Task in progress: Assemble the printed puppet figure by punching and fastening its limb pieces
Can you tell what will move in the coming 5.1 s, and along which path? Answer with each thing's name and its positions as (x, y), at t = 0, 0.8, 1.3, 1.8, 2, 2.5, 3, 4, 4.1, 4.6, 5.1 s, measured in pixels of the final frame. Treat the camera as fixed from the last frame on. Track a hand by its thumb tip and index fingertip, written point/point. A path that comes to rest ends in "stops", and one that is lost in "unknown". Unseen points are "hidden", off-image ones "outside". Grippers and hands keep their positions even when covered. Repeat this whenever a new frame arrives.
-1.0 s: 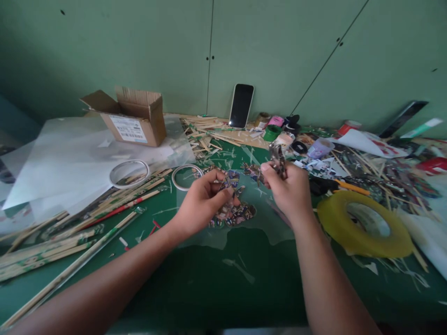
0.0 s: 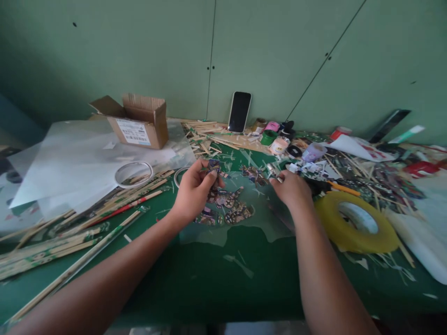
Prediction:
metal punch pliers: (275, 174) (279, 189) stops
ornate printed puppet torso: (255, 175) (249, 172) (228, 157) (223, 179) (230, 189) (233, 185) (243, 193) (248, 191) (239, 187) (220, 202) (220, 202)
long rounded printed puppet limb: (213, 172) (219, 184) (217, 183) hidden hidden hidden hidden hidden hidden hidden hidden
small clear bag of fasteners: hidden hidden hidden hidden (208, 169) (208, 169) (217, 165) (225, 153) (230, 159) (223, 173) (219, 180)
left hand: (221, 171)/(211, 171) (222, 190)/(219, 193) (227, 188)/(222, 188) (227, 184)/(223, 201) (233, 195)/(227, 211) (233, 194)/(222, 209) (238, 200)/(226, 215) (235, 198)/(221, 212) (231, 195)/(223, 207) (220, 182)/(216, 181) (226, 176)/(217, 183)
right hand: (274, 179)/(275, 178) (248, 181)/(251, 170) (226, 153)/(233, 150) (214, 150)/(218, 156) (201, 160)/(202, 161) (200, 160)/(202, 156) (226, 163)/(226, 165) (232, 144)/(229, 145) (235, 147)/(234, 148) (216, 160)/(231, 165) (216, 170)/(224, 176)

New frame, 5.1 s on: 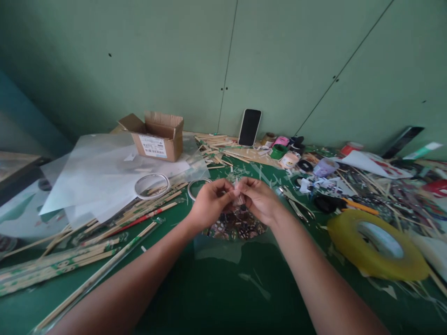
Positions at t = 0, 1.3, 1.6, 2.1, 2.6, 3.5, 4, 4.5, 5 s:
small clear bag of fasteners: (237, 194) (232, 193) (232, 193) (233, 193) (234, 192) (236, 196) (251, 180) (255, 182) (256, 185)
left hand: (244, 191)/(234, 197) (229, 183)/(228, 193) (228, 183)/(227, 192) (236, 187)/(229, 190) (223, 183)/(220, 192) (226, 185)/(223, 189) (235, 197)/(235, 196) (237, 215)/(239, 199) (239, 221)/(239, 197)
right hand: (236, 185)/(242, 191) (232, 187)/(232, 189) (232, 189)/(231, 188) (232, 190)/(232, 193) (241, 190)/(242, 193) (234, 187)/(232, 194) (261, 181)/(245, 176) (259, 179)/(252, 176) (286, 177)/(274, 179)

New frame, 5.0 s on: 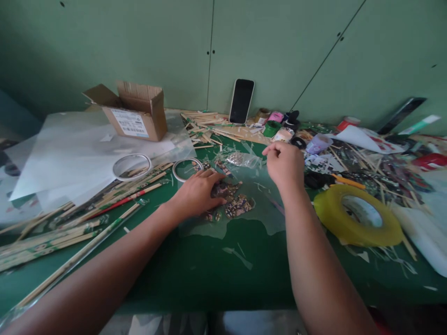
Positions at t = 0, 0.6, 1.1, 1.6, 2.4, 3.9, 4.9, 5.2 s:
ornate printed puppet torso: (223, 191) (204, 161) (194, 156) (185, 150) (189, 146) (198, 142) (196, 142) (194, 141)
long rounded printed puppet limb: hidden (200, 191) (204, 197) (204, 197) (210, 196) (222, 184) (221, 184) (216, 178)
short printed puppet limb: hidden (219, 174) (220, 182) (223, 191) hidden hidden hidden hidden
left hand: (224, 201)/(225, 178) (218, 161)/(213, 164) (204, 150)/(199, 158) (188, 141)/(189, 147) (199, 152)/(196, 154) (211, 156)/(205, 167) (210, 157)/(205, 170) (205, 154)/(199, 167)
right hand: (273, 155)/(260, 158) (243, 161)/(234, 158) (221, 170)/(218, 162) (221, 177)/(221, 169) (207, 205)/(213, 189) (213, 163)/(216, 170) (211, 164)/(218, 174) (235, 151)/(233, 160)

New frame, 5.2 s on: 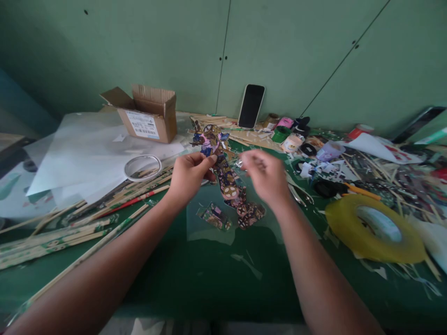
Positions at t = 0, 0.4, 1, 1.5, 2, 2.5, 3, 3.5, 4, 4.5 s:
ornate printed puppet torso: (212, 144) (207, 139) (208, 140) (207, 139) (209, 141) (212, 142) (211, 145) (218, 149) (224, 151) (229, 154)
long rounded printed puppet limb: (227, 181) (226, 178) (226, 178) (226, 178) (227, 179) (229, 181) (228, 182) (229, 187) (232, 189) (236, 190)
small clear bag of fasteners: (238, 164) (248, 165) (249, 163) (247, 165) (246, 164) (247, 166) (252, 168) hidden hidden hidden
left hand: (217, 157)/(210, 170) (214, 153)/(208, 166) (214, 154)/(208, 166) (214, 154)/(207, 166) (215, 155)/(209, 168) (217, 157)/(210, 170) (217, 158)/(210, 171) (222, 164)/(217, 176) (225, 167)/(213, 180) (230, 171)/(218, 180)
right hand: (246, 155)/(244, 163) (262, 168)/(256, 170) (262, 164)/(255, 165) (257, 169)/(247, 168) (253, 170)/(248, 167) (258, 172)/(253, 173) (264, 167)/(269, 172) (229, 169)/(230, 173) (228, 169)/(236, 167) (228, 162)/(249, 178)

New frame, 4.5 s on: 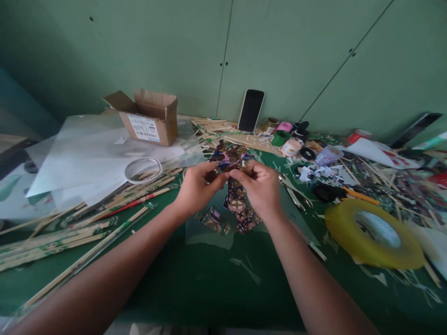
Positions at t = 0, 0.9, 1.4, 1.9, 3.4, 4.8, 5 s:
ornate printed puppet torso: (229, 158) (225, 199) (227, 201) (224, 201) (218, 155) stops
long rounded printed puppet limb: (236, 195) hidden hidden hidden (235, 184) (230, 193) (230, 194)
left hand: (230, 175)/(218, 184) (224, 183)/(232, 186) (223, 183)/(233, 187) (228, 186)/(234, 185) (239, 175)/(222, 178) (231, 168)/(223, 178) (228, 169)/(217, 183)
right hand: (228, 166)/(249, 182) (238, 179)/(226, 172) (240, 178)/(229, 175) (239, 181)/(228, 174) (236, 170)/(234, 174) (227, 170)/(225, 167) (227, 170)/(225, 168)

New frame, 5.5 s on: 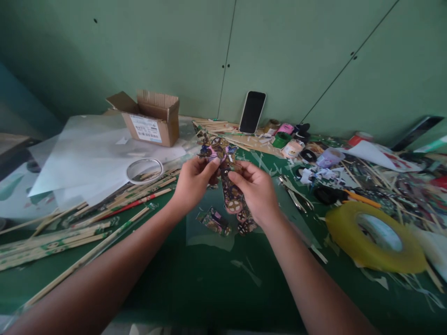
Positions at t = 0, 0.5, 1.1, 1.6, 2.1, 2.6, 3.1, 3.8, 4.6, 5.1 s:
metal punch pliers: (294, 193) (294, 193) (291, 191) (297, 181) (265, 165) (267, 158) (264, 161) (261, 163) (242, 175) (244, 177)
ornate printed puppet torso: (217, 154) (221, 152) (216, 150) (216, 149) (221, 196) (232, 197) (230, 198) (230, 146) (214, 136) (222, 139)
long rounded printed puppet limb: (232, 194) (227, 194) (224, 190) (231, 192) (241, 152) (248, 160) (246, 160) (243, 194) (223, 181) (218, 186)
left hand: (223, 159)/(216, 174) (230, 171)/(221, 176) (226, 166)/(218, 172) (226, 165)/(219, 174) (236, 183)/(239, 181) (241, 181)/(242, 182) (241, 183)/(238, 189) (212, 156)/(210, 140) (219, 157)/(210, 171) (215, 168)/(204, 174)
right hand: (226, 173)/(227, 166) (230, 171)/(231, 168) (285, 192)/(290, 184) (290, 190)/(291, 193) (257, 161)/(251, 170) (246, 167)/(241, 169) (245, 167)/(246, 172) (237, 171)/(241, 185) (237, 179)/(231, 178) (237, 183)/(243, 192)

